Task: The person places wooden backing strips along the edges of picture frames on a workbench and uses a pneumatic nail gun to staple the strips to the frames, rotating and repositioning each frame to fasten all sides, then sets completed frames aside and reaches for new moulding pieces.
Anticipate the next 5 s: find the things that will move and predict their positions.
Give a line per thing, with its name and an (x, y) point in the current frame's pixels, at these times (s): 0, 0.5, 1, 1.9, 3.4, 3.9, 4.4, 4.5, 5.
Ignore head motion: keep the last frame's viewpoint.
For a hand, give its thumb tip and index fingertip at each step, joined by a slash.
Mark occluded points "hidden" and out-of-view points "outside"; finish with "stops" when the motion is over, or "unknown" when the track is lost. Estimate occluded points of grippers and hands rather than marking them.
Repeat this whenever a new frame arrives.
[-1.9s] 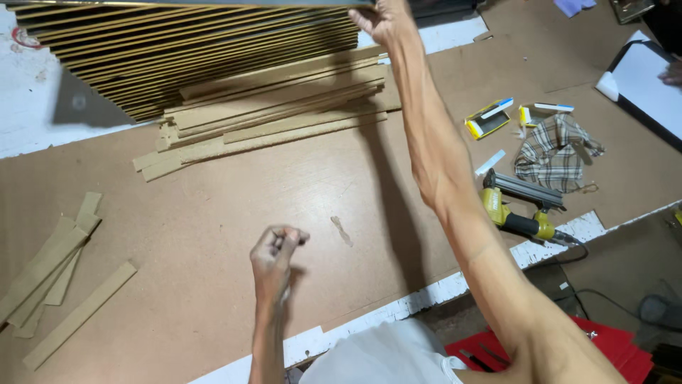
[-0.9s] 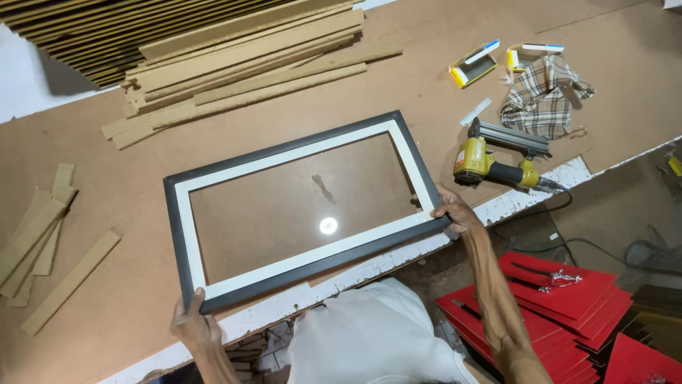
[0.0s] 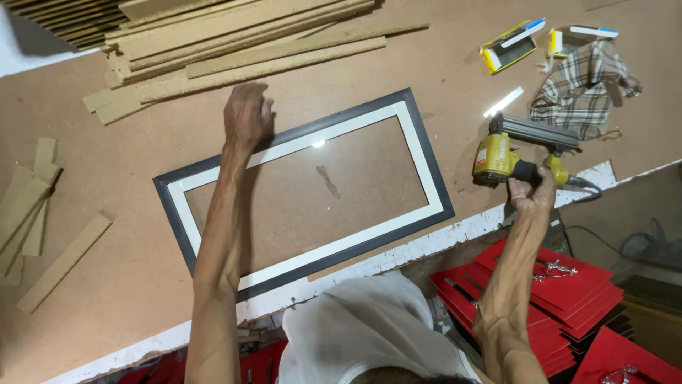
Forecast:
yellow pneumatic nail gun: (522, 158) (519, 151) (503, 140) (496, 138) (500, 135) (499, 134) (500, 134) (502, 136) (499, 146)
long wooden strip: (264, 68) (262, 70) (276, 103) (275, 100) stops
left hand: (272, 99)/(267, 84) (283, 77)/(273, 54) (291, 104)/(284, 89) (304, 86)/(297, 58) outside outside outside outside (288, 118)/(282, 90)
right hand: (542, 158)/(538, 153) (538, 161)/(547, 156) (505, 146)/(518, 138) (486, 140)/(491, 142) (497, 149)/(505, 145) (492, 147)/(500, 145) (489, 143)/(499, 141) (490, 139)/(499, 138) (493, 137)/(499, 138)

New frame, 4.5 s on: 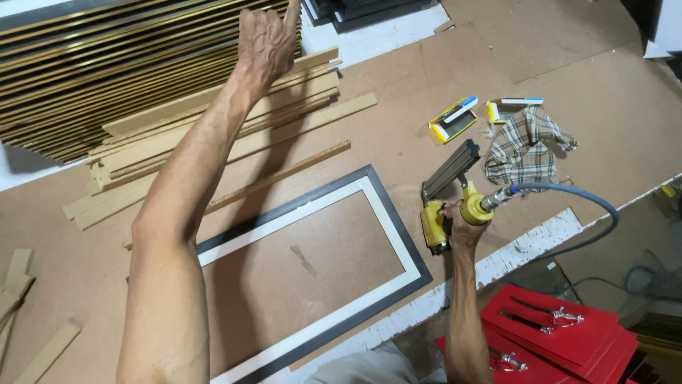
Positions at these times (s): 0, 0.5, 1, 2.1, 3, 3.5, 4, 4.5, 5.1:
yellow pneumatic nail gun: (454, 205) (456, 208) (457, 211) (456, 208) (462, 209) (463, 210) (393, 210) (396, 209) (362, 228)
long wooden strip: (243, 193) (242, 191) (244, 193) (260, 229) (260, 234) (262, 233) (258, 235) stops
left hand: (287, 31)/outside (260, 205)/(252, 182) (250, 190)/(247, 183) (257, 225)/(271, 210) (286, 218)/(292, 210) (297, 215)/(306, 203) (304, 210)/(310, 202) (307, 210)/(313, 202) (291, 214)/(295, 208)
right hand: (451, 203)/(458, 202) (453, 202)/(458, 203) (457, 207)/(462, 205) (466, 198)/(474, 193) (467, 204)/(476, 199) (465, 209)/(470, 202) (399, 212)/(402, 202) (401, 214)/(402, 206) (367, 234)/(367, 225)

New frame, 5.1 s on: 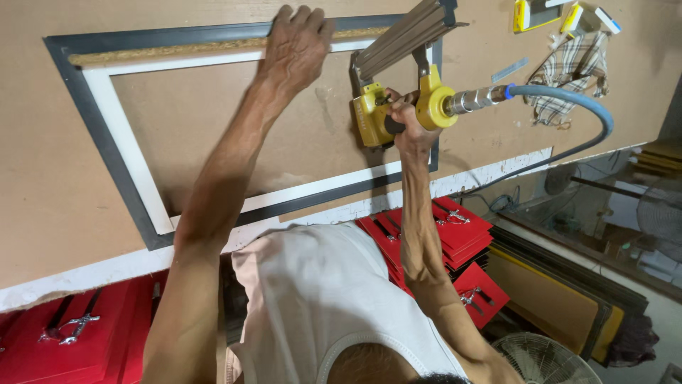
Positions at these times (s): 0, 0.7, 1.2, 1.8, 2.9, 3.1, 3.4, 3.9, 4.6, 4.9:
yellow pneumatic nail gun: (403, 94) (370, 89) (340, 101) (244, 108) (321, 89) (308, 77) (289, 77) (285, 75) (175, 40) (179, 40)
long wooden strip: (261, 43) (271, 40) (275, 33) (280, 36) (259, 17) stops
short wooden strip: outside outside outside outside outside outside (87, 141) (123, 127) (145, 125) (150, 126)
left hand: (311, 36)/(319, 29) (268, 36)/(280, 31) (268, 34)/(274, 28) (185, 60)/(192, 43) outside outside (89, 148)/(68, 128) (136, 125)/(101, 108) (158, 117)/(121, 101) (151, 115)/(117, 98)
right hand: (404, 104)/(410, 93) (375, 99)/(380, 90) (347, 109)/(355, 96) (252, 118)/(250, 119) (332, 97)/(337, 82) (309, 81)/(314, 70) (286, 83)/(291, 75) (290, 87)/(291, 75) (198, 59)/(206, 56) (202, 60)/(209, 59)

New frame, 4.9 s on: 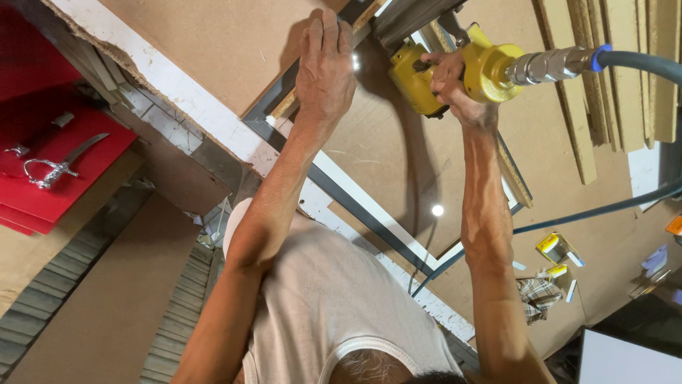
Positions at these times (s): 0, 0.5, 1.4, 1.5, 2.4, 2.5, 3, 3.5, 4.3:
black picture frame with white mat: (400, 137) (400, 137) (400, 137) (400, 137) (396, 132) (398, 67) (438, 122) (391, 175) (391, 175)
yellow pneumatic nail gun: (448, 60) (436, 70) (386, 110) (386, 112) (462, 305) (460, 305) (463, 304) (464, 310) (461, 316)
long wooden strip: (471, 91) (471, 91) (471, 91) (471, 91) (482, 106) (525, 58) (429, 198) (361, 246) (361, 246)
short wooden strip: (328, 55) (332, 49) (326, 52) (328, 53) outside outside (445, 156) (450, 245) (450, 245)
long wooden strip: hidden hidden hidden hidden hidden hidden hidden (575, 105) (548, 132)
left hand: (337, 51)/(341, 20) (337, 58)/(339, 20) (288, 104)/(290, 81) (286, 105)/(289, 81) (292, 53)/outside (338, 31)/outside (530, 202)/(533, 205) (530, 201)/(558, 212) (511, 95)/(525, 93)
right hand: (438, 82)/(447, 88) (429, 94)/(439, 99) (386, 137)/(390, 134) (383, 138)/(393, 136) (465, 304)/(479, 310) (462, 307)/(474, 312) (456, 300)/(464, 303) (464, 305)/(473, 310) (465, 317)/(474, 322)

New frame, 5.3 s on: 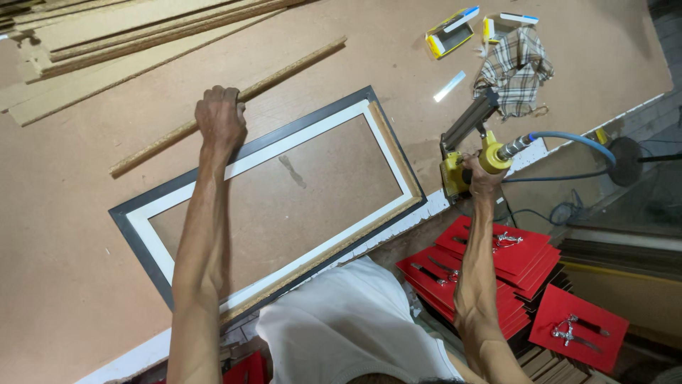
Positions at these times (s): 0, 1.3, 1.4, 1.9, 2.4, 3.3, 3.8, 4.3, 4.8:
yellow pneumatic nail gun: (471, 156) (467, 159) (468, 160) (447, 152) (394, 142) (353, 165) (337, 170) (332, 179) (263, 209)
long wooden strip: (232, 105) (257, 161) (257, 161) (259, 163) (256, 166) (254, 168) (257, 164) (256, 159) (264, 154)
left hand: (242, 101)/(237, 95) (288, 136)/(295, 129) (293, 135)/(302, 130) (295, 139)/(304, 132) (301, 142)/(306, 134) (270, 157)/(276, 148) (257, 163)/(261, 155) (205, 180)/(213, 173) (197, 193)/(202, 181)
right hand: (469, 151)/(481, 145) (459, 161)/(470, 151) (462, 161)/(472, 152) (448, 159)/(453, 154) (398, 148)/(399, 141) (355, 174)/(356, 168) (340, 174)/(340, 170) (334, 187)/(337, 185) (264, 216)/(267, 210)

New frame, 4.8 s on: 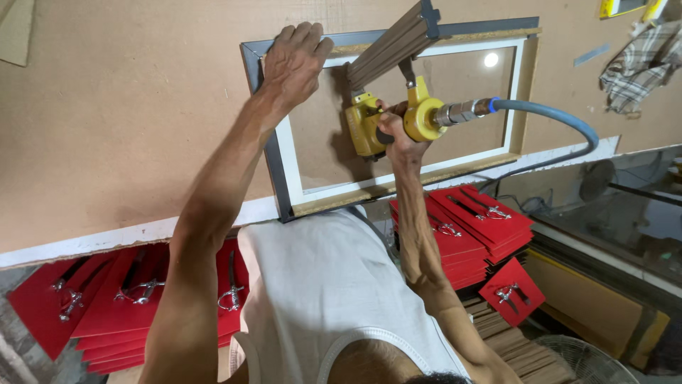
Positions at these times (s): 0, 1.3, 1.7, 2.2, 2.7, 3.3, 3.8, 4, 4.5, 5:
black picture frame with white mat: (400, 117) (394, 120) (393, 117) (400, 117) (412, 109) (415, 105) stops
yellow pneumatic nail gun: (392, 109) (516, 195) (568, 226) (590, 142) (572, 109) (570, 105) (577, 103) (574, 106) (570, 104) (607, 101)
long wooden strip: (410, 181) (402, 184) (395, 185) (413, 179) (422, 176) (413, 173) stops
short wooden strip: (524, 94) (525, 95) (520, 99) (507, 112) (506, 111) (522, 103) stops
long wooden strip: (403, 46) (401, 47) (389, 49) (386, 54) (391, 44) (422, 35) stops
short wooden strip: hidden hidden hidden hidden hidden outside (128, 69) (172, 87) (291, 106) (293, 108)
left hand: (308, 59)/(321, 48) (321, 54)/(334, 54) (378, 51)/(376, 36) (393, 71)/(364, 45) (388, 73)/(374, 27) outside unknown
right hand: (389, 117)/(398, 111) (515, 218)/(516, 225) (568, 237)/(566, 242) (587, 144)/(592, 146) (576, 109)/(577, 109) (567, 78)/(571, 79) (591, 95)/(594, 98) (586, 98)/(591, 103) (584, 99)/(602, 85) (614, 107)/(648, 76)

